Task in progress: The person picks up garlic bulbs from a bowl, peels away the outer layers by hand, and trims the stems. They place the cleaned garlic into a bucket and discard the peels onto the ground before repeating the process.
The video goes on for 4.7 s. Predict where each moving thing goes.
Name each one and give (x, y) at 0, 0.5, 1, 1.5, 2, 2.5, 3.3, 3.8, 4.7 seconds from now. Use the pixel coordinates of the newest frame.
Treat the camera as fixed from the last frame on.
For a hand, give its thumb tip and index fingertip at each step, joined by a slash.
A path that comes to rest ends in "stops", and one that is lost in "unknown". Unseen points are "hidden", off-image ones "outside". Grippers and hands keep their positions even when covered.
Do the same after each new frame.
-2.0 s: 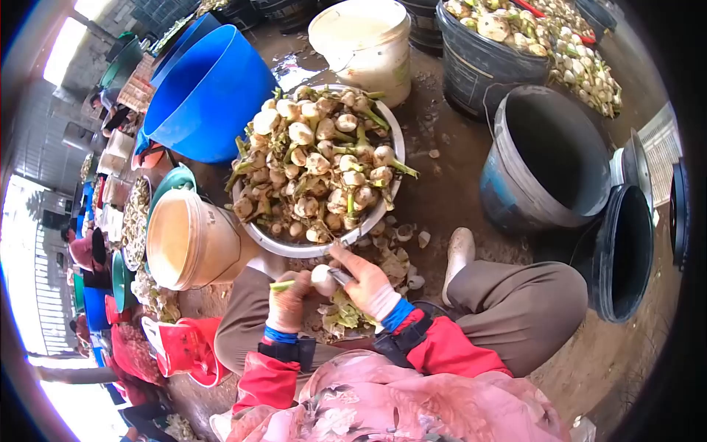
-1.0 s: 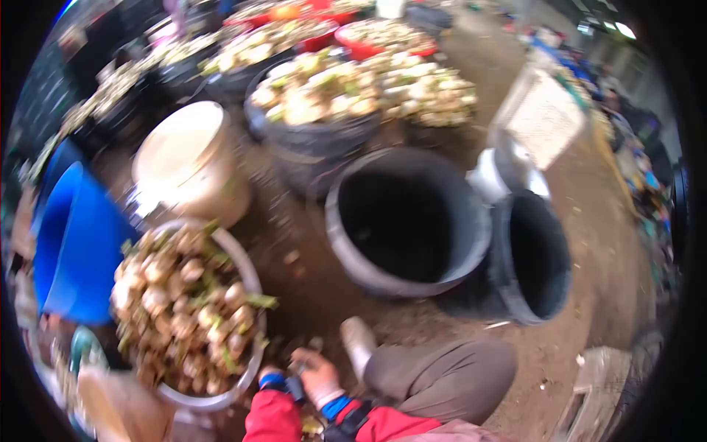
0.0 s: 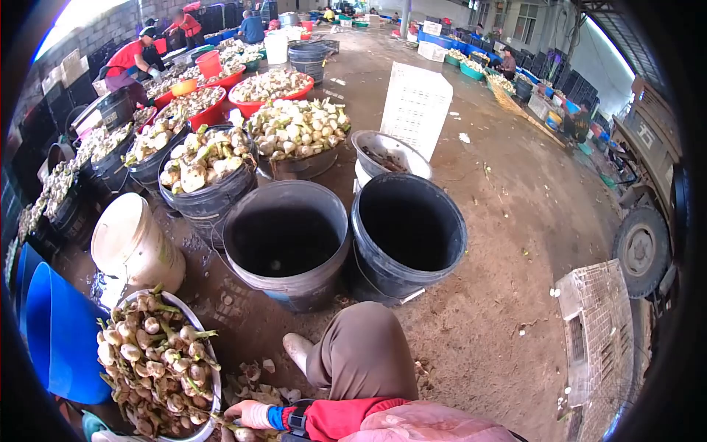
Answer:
small metal knife: hidden hidden (230, 422) (234, 420) (232, 421) (230, 418) outside (244, 440) (248, 432)
garlic bulb with stem: (243, 434) (237, 437) (225, 436) (223, 439) (232, 437) (227, 438) outside outside hidden
left hand: (252, 438)/(227, 423) (238, 436)/(215, 419) (225, 435)/(213, 424) outside/(214, 432) (241, 435)/(196, 432) (222, 437)/(210, 427) outside/(194, 436) outside/(198, 441) (186, 398)/(167, 403)
right hand: (238, 420)/(224, 415) (235, 425)/(218, 419) (224, 425)/(212, 413) (236, 422)/(217, 412) (228, 423)/(221, 419) (229, 423)/(216, 413) outside (242, 436)/(226, 432) (248, 433)/(245, 429)

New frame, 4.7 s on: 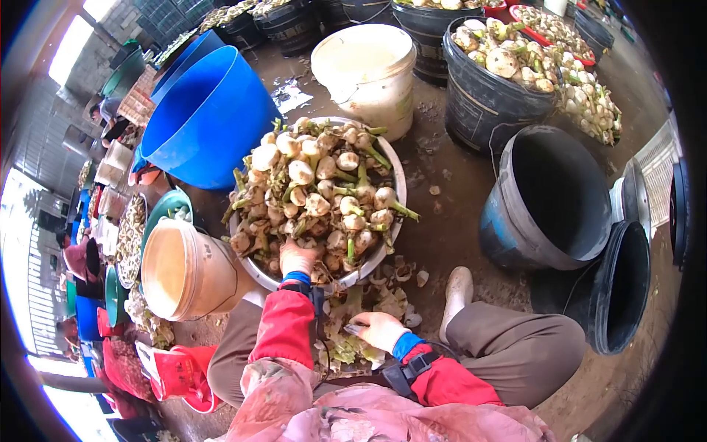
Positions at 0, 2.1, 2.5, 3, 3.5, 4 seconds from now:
small metal knife: (355, 328) (378, 307) (363, 319) (362, 321) (361, 323) (353, 330)
garlic bulb with stem: hidden (347, 322) (352, 342) (346, 331) (321, 320) (341, 342)
left hand: (320, 250)/(293, 239) (322, 313)/(338, 313) (348, 334)/(350, 325) (319, 315)/(326, 310) (309, 327)/(307, 320) (335, 346)/(332, 335)
right hand: (355, 330)/(353, 322) (370, 305)/(363, 290) (357, 319)/(352, 297) (360, 349)/(344, 343) (360, 327)/(351, 313) (354, 329)/(339, 308)

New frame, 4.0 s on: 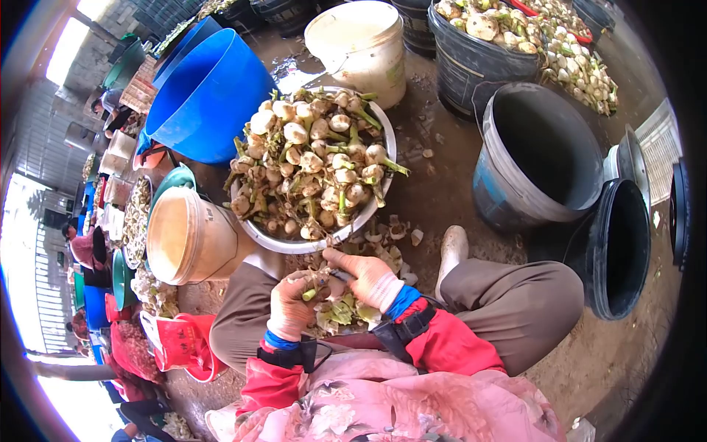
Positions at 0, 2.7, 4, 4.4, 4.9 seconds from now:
garlic bulb with stem: hidden hidden (333, 284) (317, 279) (317, 278)
left hand: (325, 292)/(321, 278) (262, 193)/(260, 190) (343, 287)/(329, 264) (297, 270)/(315, 264) (292, 255)/(321, 262)
right hand: (344, 274)/(328, 252) (349, 287)/(344, 279) (345, 271)/(336, 252) stops

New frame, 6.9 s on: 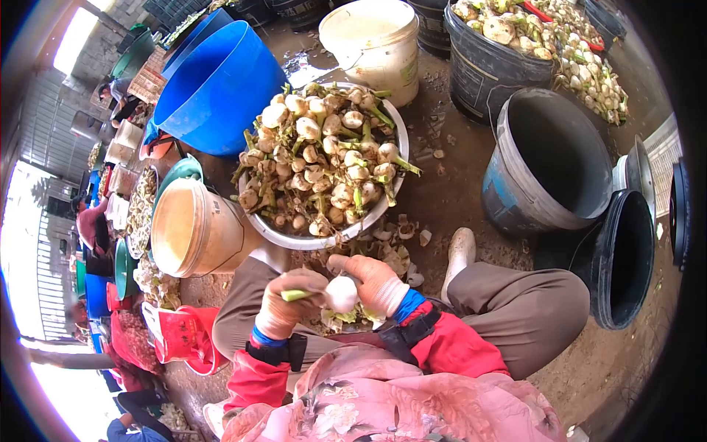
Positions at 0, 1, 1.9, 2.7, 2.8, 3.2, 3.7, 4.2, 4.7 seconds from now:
small metal knife: hidden (371, 255) (359, 271) (360, 262) (361, 260) (351, 258) (355, 260) (347, 266) (364, 267)
garlic bulb with stem: (340, 293) (281, 254) hidden hidden hidden hidden hidden hidden hidden
garlic bulb with stem: (249, 199) (249, 199) (261, 197) (348, 276) (343, 275) (338, 271) (336, 277) (336, 282) (337, 273)
left hand: (322, 296)/(320, 285) (255, 261)/(259, 262) (264, 199)/(259, 192) (358, 281)/(340, 250) (351, 278)/(336, 252) (312, 265)/(328, 252) (329, 276)/(337, 255) (328, 271)/(324, 259) (334, 299)/(321, 284)
right hand: (352, 285)/(334, 272) (366, 254)/(363, 243) (353, 269)/(355, 263) (359, 260)/(355, 242) (356, 260)/(349, 241) (352, 262)/(344, 242) (348, 261)/(344, 248) (344, 266)/(343, 251) (364, 269)/(359, 255)

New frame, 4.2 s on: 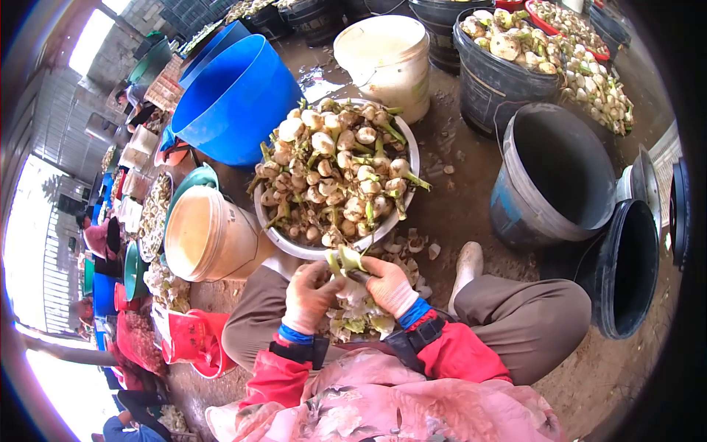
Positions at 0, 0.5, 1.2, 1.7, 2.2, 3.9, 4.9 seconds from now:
small metal knife: (358, 275) (374, 277) (355, 283) (368, 311) hidden (369, 269) (376, 268)
garlic bulb with stem: (347, 290) (348, 279) (340, 284) (278, 261) hidden hidden hidden
garlic bulb with stem: (333, 236) (333, 236) (333, 236) (333, 236) (333, 236) (346, 283) (357, 283)
left hand: (339, 279)/(336, 267) (344, 305)/(333, 289) (342, 304)/(348, 292) (262, 276)/(272, 259) (323, 233)/(311, 219) (358, 288)/(327, 259) (353, 288)/(347, 282)
right hand: (355, 274)/(354, 261) (374, 280)/(369, 266) (352, 287)/(346, 258) (369, 308)/(360, 303) (371, 293)/(360, 286) (363, 266)/(362, 255) (370, 267)/(367, 256)

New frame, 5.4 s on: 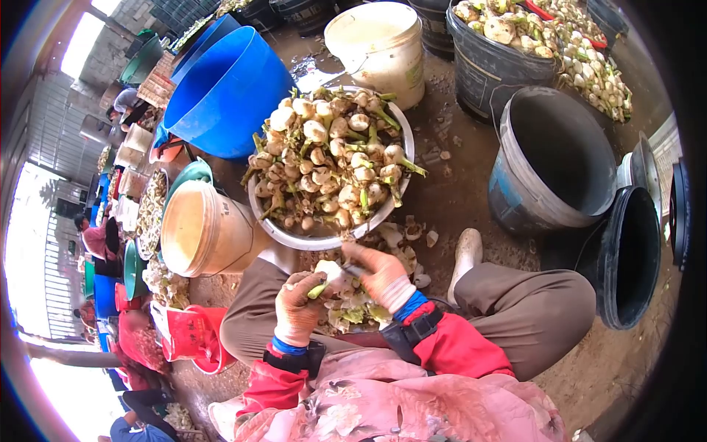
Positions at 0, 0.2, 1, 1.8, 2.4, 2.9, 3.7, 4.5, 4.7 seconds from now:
small metal knife: (355, 269) (349, 279) (361, 256) (351, 271) (371, 261) (368, 268) (373, 260) (354, 267) (359, 269)
garlic bulb with stem: (329, 276) (330, 274) (320, 266) (333, 268) (336, 277) (259, 247) hidden hidden hidden
left hand: (329, 292)/(324, 277) (329, 297)/(333, 280) (297, 277)/(298, 261) (332, 288)/(334, 272) (328, 299)/(329, 287) (236, 263)/(245, 253) (350, 221)/(334, 211) (355, 287)/(336, 262) (356, 289)/(342, 261)
right hand: (354, 271)/(347, 248) (347, 282)/(337, 258) (355, 264)/(347, 245) (357, 273)/(343, 246) (372, 264)/(364, 244) (365, 270)/(363, 257) (370, 260)/(369, 249) (347, 264)/(348, 251) (356, 268)/(351, 252)

